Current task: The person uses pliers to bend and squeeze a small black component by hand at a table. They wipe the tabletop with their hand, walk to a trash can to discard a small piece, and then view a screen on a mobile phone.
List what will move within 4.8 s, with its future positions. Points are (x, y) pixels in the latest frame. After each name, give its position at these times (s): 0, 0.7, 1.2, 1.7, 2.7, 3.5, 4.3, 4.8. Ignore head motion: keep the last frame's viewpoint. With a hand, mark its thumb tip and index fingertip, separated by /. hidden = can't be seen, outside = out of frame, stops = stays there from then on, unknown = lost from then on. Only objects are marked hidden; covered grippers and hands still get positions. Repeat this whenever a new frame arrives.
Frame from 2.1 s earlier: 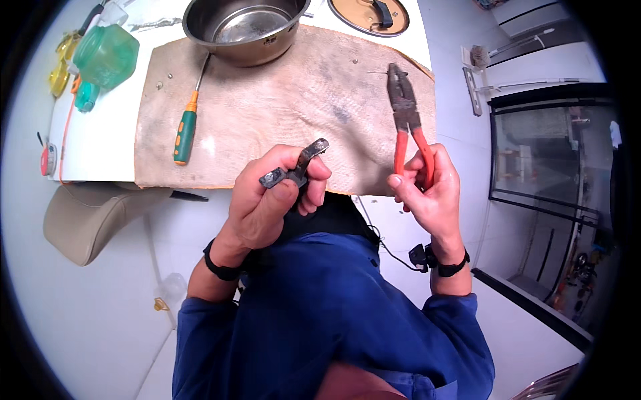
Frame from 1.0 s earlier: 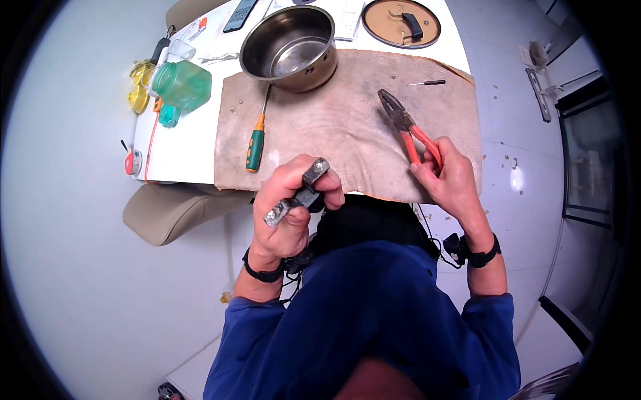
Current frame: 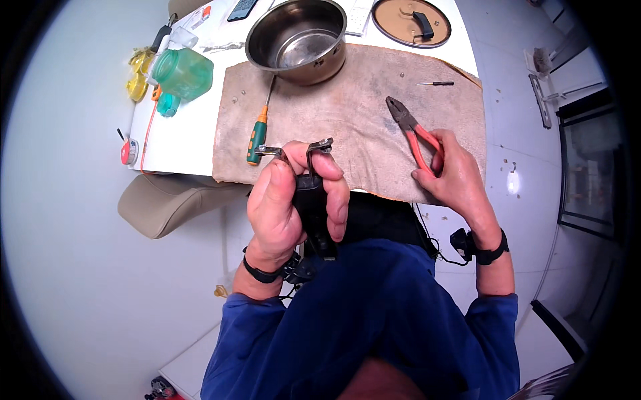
red-handled pliers: (412, 129) (419, 123) (425, 120) (414, 159) (448, 177) (452, 181) (419, 187) (415, 187)
black pot handle with metal prongs: (311, 203) (305, 204) (307, 198) (313, 196) (330, 212) (341, 220) (319, 202) (324, 205)
left hand: (255, 161)/(324, 170) (270, 164)/(328, 169) (273, 143)/(322, 153) (291, 148)/(334, 156) (353, 225)/(346, 186) (356, 233)/(349, 197) (301, 154)/(344, 160) (310, 159)/(342, 162)
right hand: (421, 174)/(432, 138) (445, 157)/(445, 122) (446, 146)/(448, 127) (418, 185)/(426, 180) (450, 191)/(454, 171) (449, 185)/(456, 168) (412, 228)/(404, 212) (418, 221)/(409, 198)

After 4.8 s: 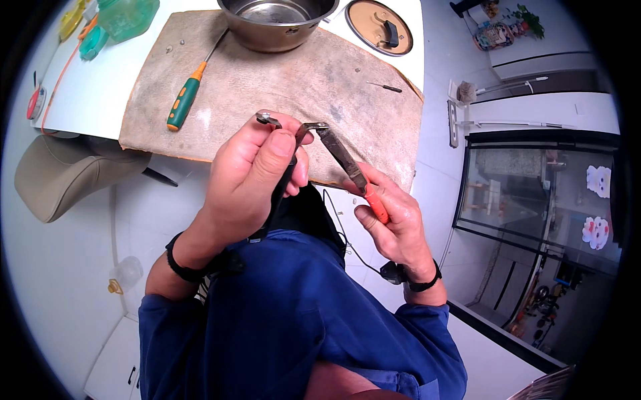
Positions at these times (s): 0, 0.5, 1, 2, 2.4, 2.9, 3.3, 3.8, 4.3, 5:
red-handled pliers: (359, 178) (342, 179) (329, 181) (308, 196) (304, 200) (302, 200) (297, 199) (304, 193) stops
black pot handle with metal prongs: (281, 185) (295, 180) (294, 180) (286, 187) (282, 196) (278, 198) (277, 194) (286, 186) (290, 191) (292, 191)
left hand: (283, 127)/(303, 139) (292, 139)/(305, 137) (281, 149)/(294, 144) (325, 189)/(305, 181) (319, 197)/(301, 184) (310, 194)/(305, 191) (303, 190)/(297, 197) (318, 185)/(303, 191) (321, 190)/(314, 193) (318, 185)/(315, 192)
right hand: (357, 212)/(352, 188) (334, 216)/(327, 192) (325, 213)/(325, 203) (307, 234)/(309, 203) (307, 236)/(314, 201) (304, 229)/(321, 204) (303, 228)/(320, 206) (309, 230)/(319, 198) (300, 237)/(307, 199) (310, 204)/(320, 188)

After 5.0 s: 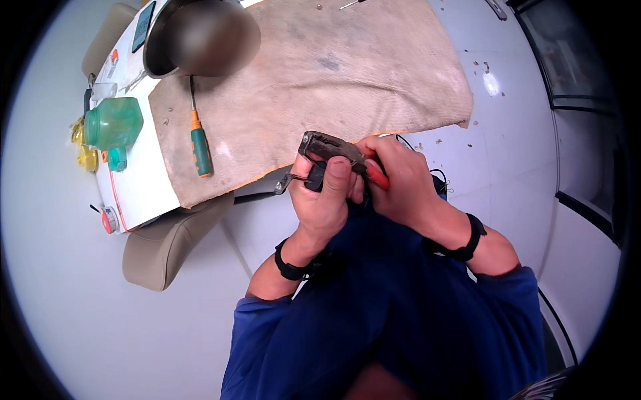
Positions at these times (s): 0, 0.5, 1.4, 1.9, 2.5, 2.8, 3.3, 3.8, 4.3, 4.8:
red-handled pliers: (356, 161) (365, 162) (369, 146) (365, 141) (363, 157) (366, 159) (376, 161) (379, 152) (368, 157) (370, 160)
black pot handle with metal prongs: (317, 177) (335, 193) (324, 192) (312, 188) (308, 179) (313, 182) (319, 186) (313, 190) (309, 182) (284, 201)
left hand: (333, 159)/(350, 160) (376, 168)/(371, 160) (337, 148)/(338, 193) (328, 146)/(325, 184) (344, 159)/(342, 172) (338, 152)/(340, 191) (348, 161)/(367, 178) (335, 163)/(344, 199) (328, 167)/(346, 163) (260, 169)/(314, 174)
right hand: (366, 168)/(363, 148) (372, 167)/(375, 152) (382, 150)/(387, 137) (382, 147)/(385, 134) (377, 183)/(369, 150) (381, 183)/(369, 154) (380, 179)/(385, 159) (389, 164)/(398, 143) (376, 178)/(383, 157) (379, 188)/(375, 157)

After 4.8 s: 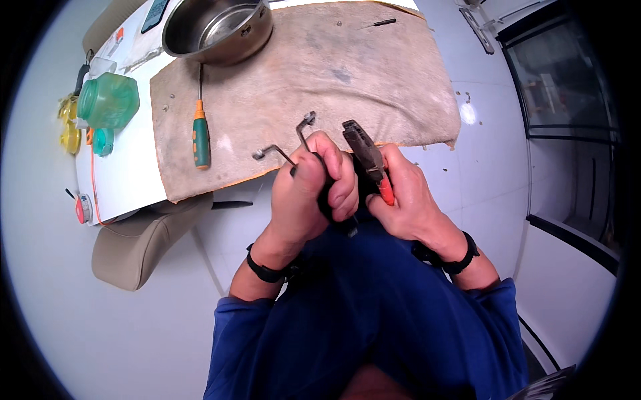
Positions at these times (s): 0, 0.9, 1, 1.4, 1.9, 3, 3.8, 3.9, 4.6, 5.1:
red-handled pliers: (374, 166) (385, 68) (387, 72) (392, 73) stops
black pot handle with metal prongs: (322, 182) (280, 120) (278, 117) (269, 125) (269, 104) stops
left hand: (292, 154)/(332, 169) (275, 76)/(283, 83) (272, 70)/(275, 76) (268, 77)/(246, 81) (256, 103)/(252, 97) (124, 105)/(184, 67) (300, 65)/(332, 75) (316, 68)/(343, 78) (479, 50)/(484, 64) outside
right hand: (376, 195)/(375, 166) (390, 91)/(403, 69) (389, 92)/(401, 68) (416, 48)/(413, 37) (418, 60)/(409, 41) (483, 245)/(480, 250) (505, 178)/(501, 183) (507, 174)/(502, 179) (533, 182)/(530, 184) (547, 105)/(545, 109)

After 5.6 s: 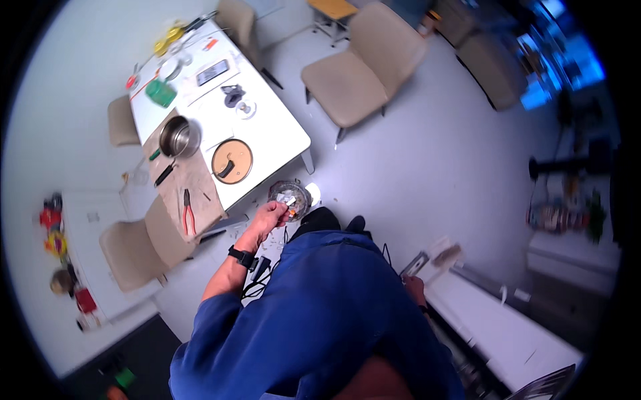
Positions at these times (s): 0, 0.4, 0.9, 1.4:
left hand: (286, 203)/(288, 208) (279, 211)/(282, 215) (277, 202)/(283, 203) (323, 225)/(328, 224)
right hand: (404, 275)/(402, 282) (430, 174)/(433, 182) (323, 83)/(325, 78) (244, 78)/(236, 67)

